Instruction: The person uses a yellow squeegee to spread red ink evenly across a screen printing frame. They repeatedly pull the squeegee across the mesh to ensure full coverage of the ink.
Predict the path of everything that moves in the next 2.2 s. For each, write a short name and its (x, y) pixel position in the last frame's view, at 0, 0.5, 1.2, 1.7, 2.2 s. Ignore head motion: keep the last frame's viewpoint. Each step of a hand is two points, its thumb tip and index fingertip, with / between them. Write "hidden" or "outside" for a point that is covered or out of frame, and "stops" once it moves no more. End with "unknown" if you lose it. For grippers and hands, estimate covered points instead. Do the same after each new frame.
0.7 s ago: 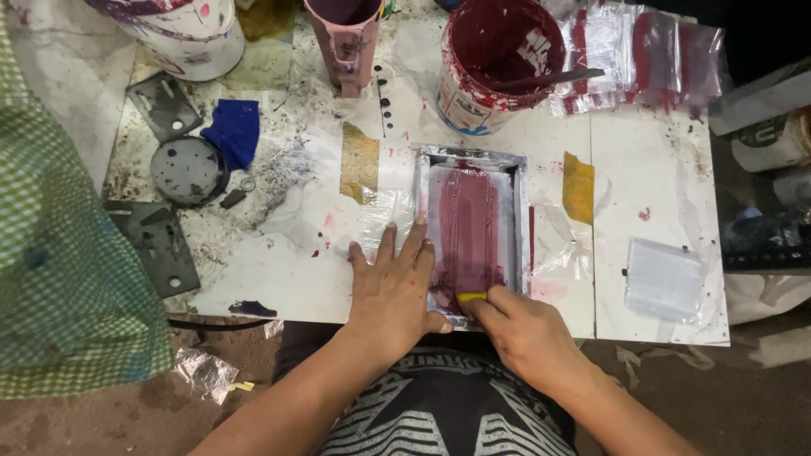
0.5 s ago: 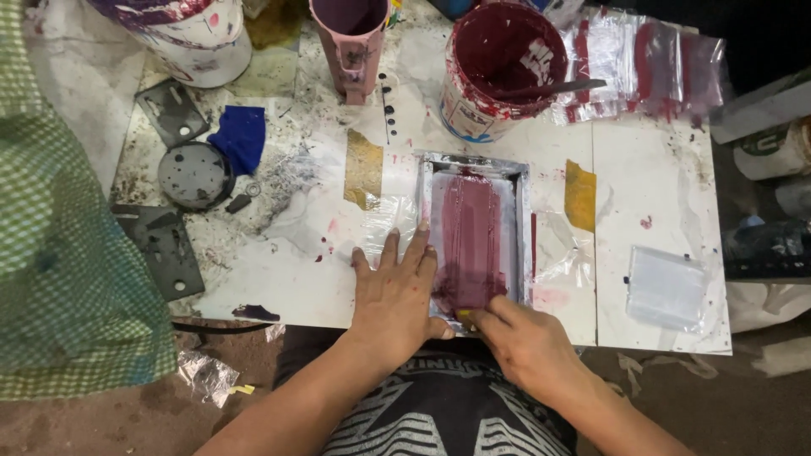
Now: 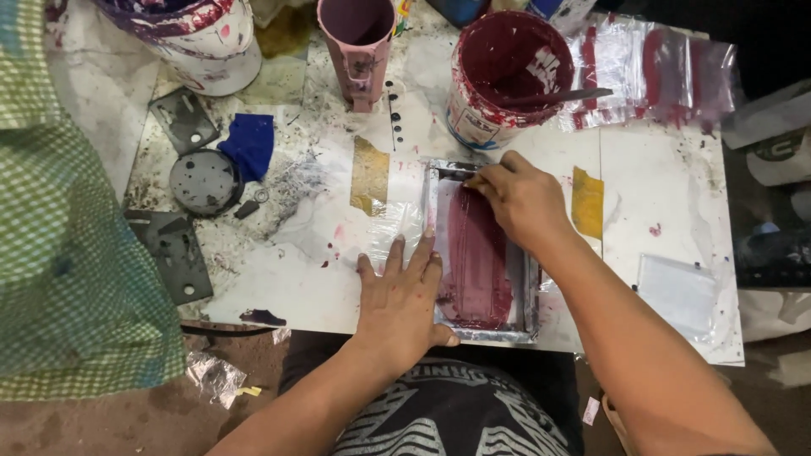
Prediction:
yellow squeegee: (474, 182) (479, 315) (487, 329) stops
left hand: (456, 340)/(435, 261) (455, 341)/(435, 262) (455, 339)/(436, 257) (451, 284)/(437, 259) (447, 248)/(422, 251)
right hand: (477, 184)/(478, 178) (492, 331)/(474, 317) (528, 342)/(535, 304) (606, 288)/(611, 269) (595, 287)/(596, 272)

